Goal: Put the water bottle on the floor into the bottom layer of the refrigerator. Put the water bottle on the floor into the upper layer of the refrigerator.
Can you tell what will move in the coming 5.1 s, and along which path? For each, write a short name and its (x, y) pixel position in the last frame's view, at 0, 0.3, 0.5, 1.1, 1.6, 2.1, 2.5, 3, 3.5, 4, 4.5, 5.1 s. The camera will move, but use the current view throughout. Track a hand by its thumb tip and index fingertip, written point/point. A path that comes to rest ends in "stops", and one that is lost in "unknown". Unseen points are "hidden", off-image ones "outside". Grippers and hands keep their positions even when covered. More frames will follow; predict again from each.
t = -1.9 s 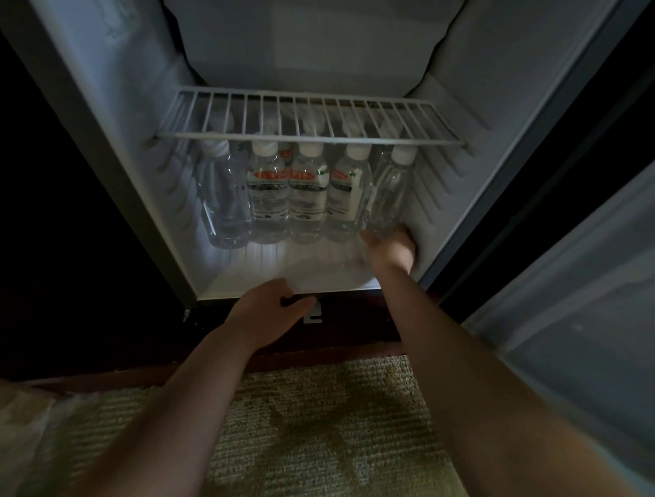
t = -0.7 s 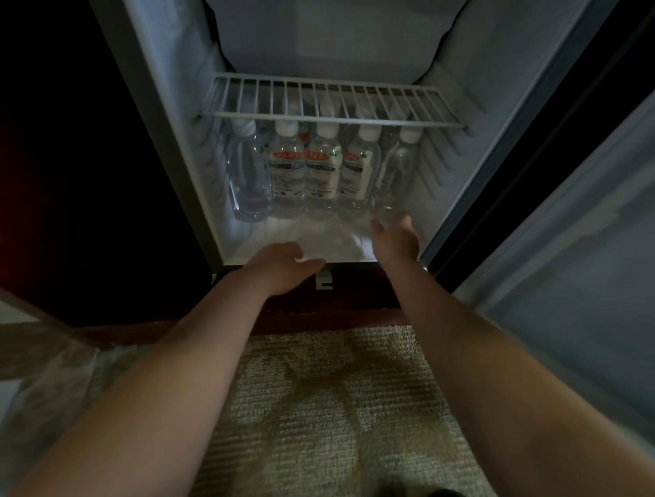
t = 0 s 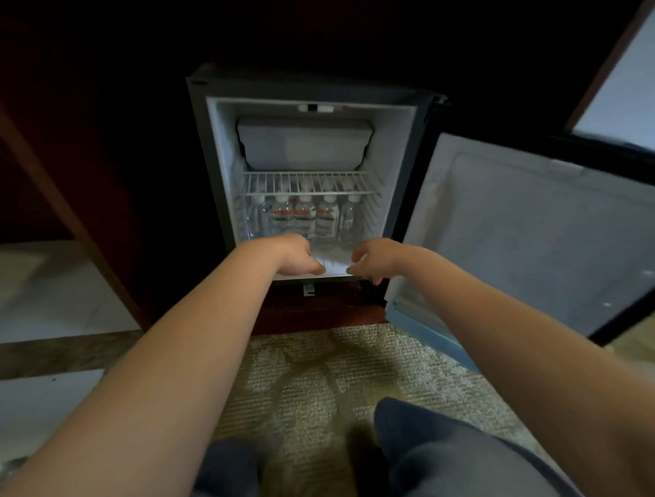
clear water bottle with white cap: hidden hidden hidden hidden hidden hidden hidden hidden outside (584, 380) (172, 334) outside
left hand: (327, 265)/(308, 259) (363, 283)/(342, 275) (453, 310)/(427, 300) outside outside unknown
right hand: (345, 268)/(353, 262) (403, 284)/(408, 279) (479, 317)/(478, 313) outside outside unknown

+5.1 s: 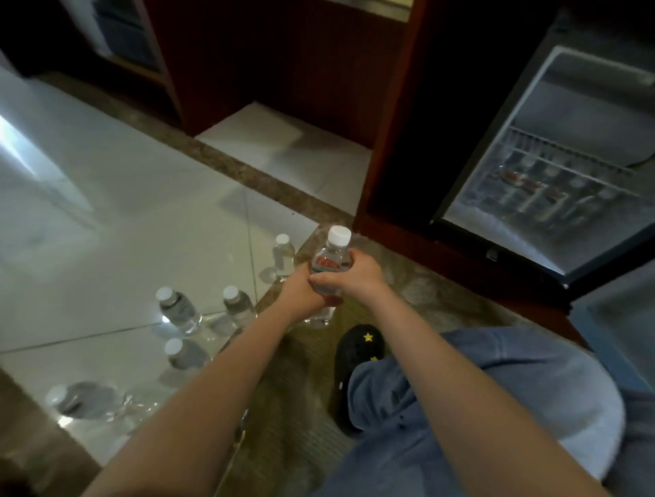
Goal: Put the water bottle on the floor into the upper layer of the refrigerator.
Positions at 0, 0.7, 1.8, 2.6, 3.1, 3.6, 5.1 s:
clear water bottle with white cap: (329, 275) (326, 255) (391, 231) outside (621, 197) (571, 126) (547, 97)
clear water bottle with white cap: (283, 257) (283, 257) (329, 205) (555, 138) (539, 161) (503, 153) (482, 164)
left hand: (345, 300)/(332, 275) (294, 246)/(263, 248) (348, 206)/(323, 197) (576, 149)/(551, 121) (555, 171)/(527, 146) (519, 164)/(500, 147) (489, 178)/(472, 157)
right hand: (309, 276)/(330, 256) (318, 255)/(332, 247) (379, 222)/(403, 219) (635, 175)/outside (596, 191)/(636, 181) (556, 125)/(591, 107) (516, 110)/(530, 108)

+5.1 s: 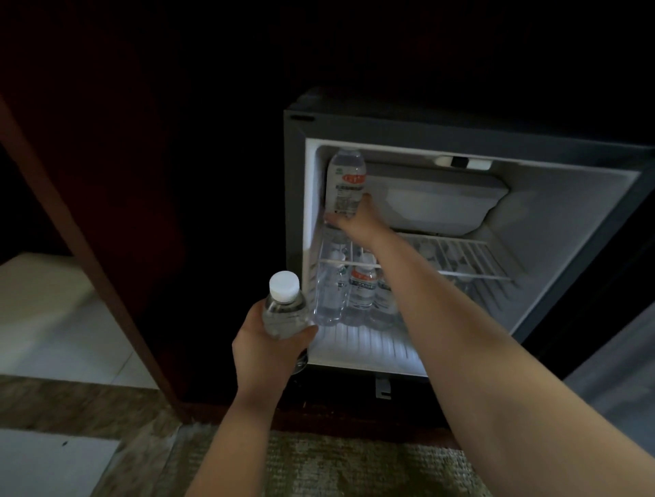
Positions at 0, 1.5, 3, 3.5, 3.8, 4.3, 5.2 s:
clear water bottle with white cap: (288, 323) (393, 210) (384, 189) stops
left hand: (314, 329)/(281, 299) (341, 262)/(280, 246) (141, 441)/(139, 399) unknown
right hand: (316, 215)/(337, 203) (375, 249)/(391, 233) (225, 445)/(235, 437) outside outside outside unknown

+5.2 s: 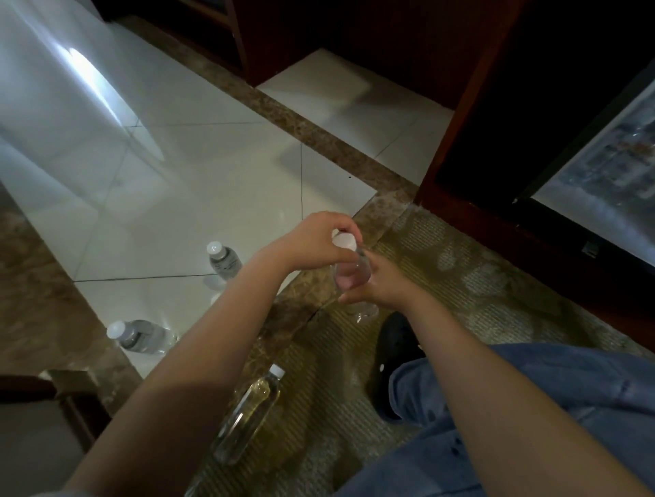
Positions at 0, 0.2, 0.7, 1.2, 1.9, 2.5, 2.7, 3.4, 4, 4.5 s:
clear water bottle with white cap: (354, 275) (355, 293) (328, 309) (339, 310) (442, 221) outside outside outside outside outside
clear water bottle with white cap: (249, 416) (249, 416) (249, 416) (259, 397) (340, 246) outside outside outside outside outside
left hand: (360, 251)/(364, 238) (315, 247)/(307, 245) (280, 401)/(255, 380) (273, 403)/(260, 380) (358, 237)/(331, 213) outside/(637, 20) outside outside outside outside
right hand: (335, 301)/(340, 259) (338, 312)/(345, 275) (309, 328)/(322, 291) (319, 330)/(335, 297) (408, 226)/(440, 200) outside outside outside outside outside

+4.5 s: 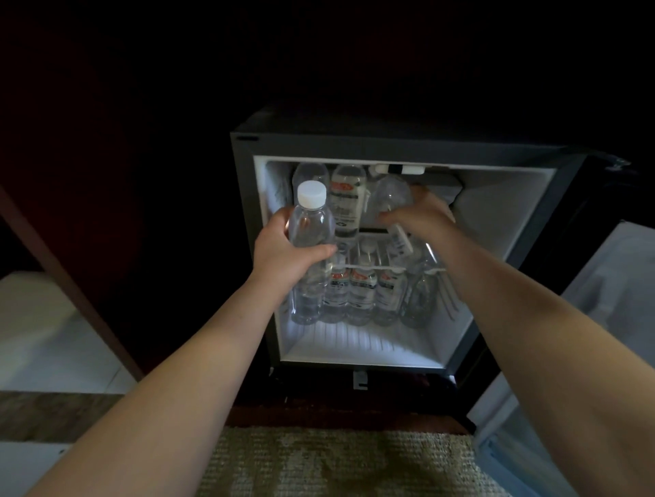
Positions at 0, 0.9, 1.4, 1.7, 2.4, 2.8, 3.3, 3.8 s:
clear water bottle with white cap: (399, 218) (383, 206) (373, 203) stops
clear water bottle with white cap: (311, 249) (313, 246) (310, 247) (318, 249) (434, 236) (426, 209) (413, 204) (415, 204)
left hand: (339, 248)/(308, 209) (337, 250)/(311, 215) (334, 250)/(305, 214) (346, 252)/(315, 219) (434, 242)/(385, 247) (369, 277)/(355, 275) (367, 281)/(353, 283) (370, 289)/(357, 281)
right hand: (374, 215)/(396, 193) (363, 234)/(392, 200) (352, 230)/(384, 199) (388, 234)/(408, 217) (416, 249)/(421, 241) (398, 214)/(425, 205) (393, 216)/(422, 203) (392, 220)/(426, 208)

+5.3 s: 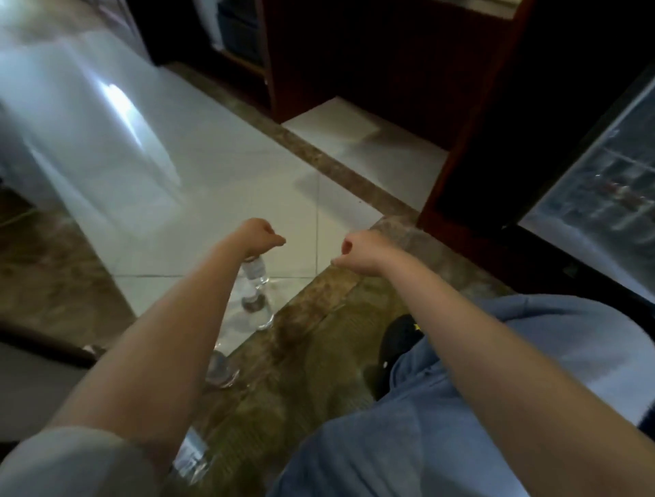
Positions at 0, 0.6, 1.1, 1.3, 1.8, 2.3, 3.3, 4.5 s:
clear water bottle with white cap: (257, 307) (258, 304) (299, 272) (332, 265) (327, 291) (326, 306) (455, 198) outside
clear water bottle with white cap: (220, 370) (220, 370) (220, 370) (220, 370) (220, 370) (216, 370) (349, 204) outside
left hand: (283, 240)/(271, 240) (261, 297)/(257, 291) (304, 245)/(301, 240) (339, 232)/(336, 229) (234, 320)/(205, 309) (244, 366)/(197, 362) (367, 205)/(340, 190) outside
right hand: (331, 258)/(343, 258) (332, 292)/(339, 291) (305, 304)/(321, 258) (308, 283)/(327, 251) (306, 307)/(318, 273) (310, 324)/(323, 286) (419, 205)/(454, 181) outside

